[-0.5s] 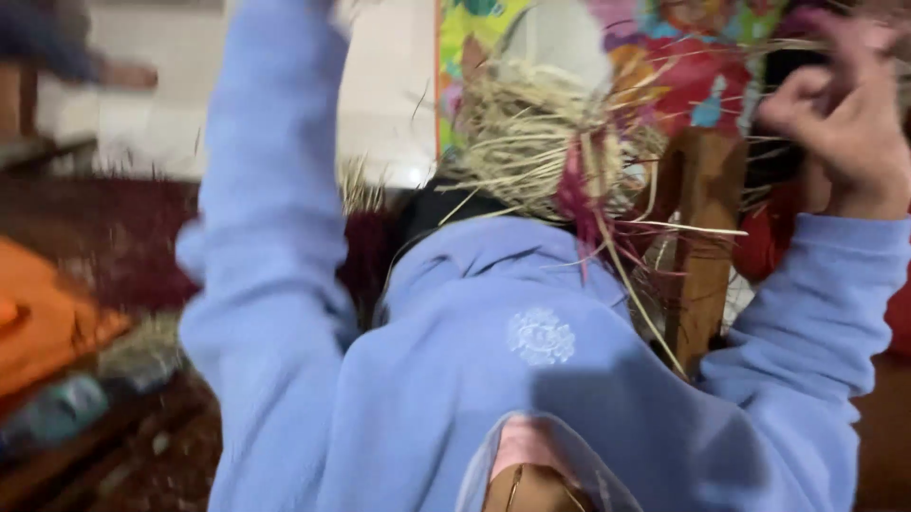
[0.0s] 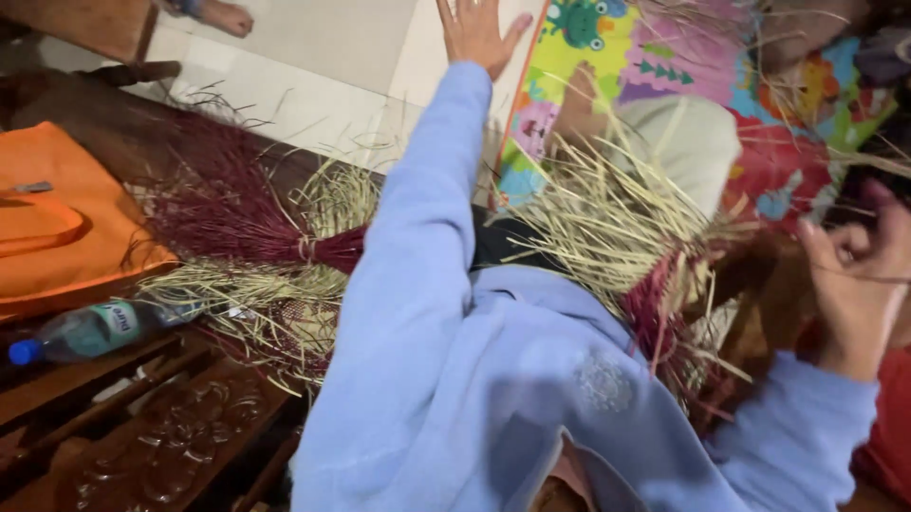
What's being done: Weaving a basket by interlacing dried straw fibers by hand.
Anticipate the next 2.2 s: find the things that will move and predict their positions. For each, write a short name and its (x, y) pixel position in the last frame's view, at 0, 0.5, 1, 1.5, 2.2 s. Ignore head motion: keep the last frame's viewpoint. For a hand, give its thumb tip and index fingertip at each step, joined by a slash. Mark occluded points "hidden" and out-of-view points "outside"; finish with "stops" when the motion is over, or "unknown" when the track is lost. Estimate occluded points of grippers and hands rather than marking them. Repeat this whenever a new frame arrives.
partly woven basket of pale and maroon straw: (641, 263) (654, 258) (662, 245) (663, 225) (678, 231)
left hand: (530, 17)/outside (511, 56)/(471, 17) (512, 65)/(475, 32) stops
right hand: (806, 221)/(868, 187) (785, 233)/(829, 200) (771, 222)/(814, 189) (758, 212)/(791, 179) (764, 221)/(798, 190)

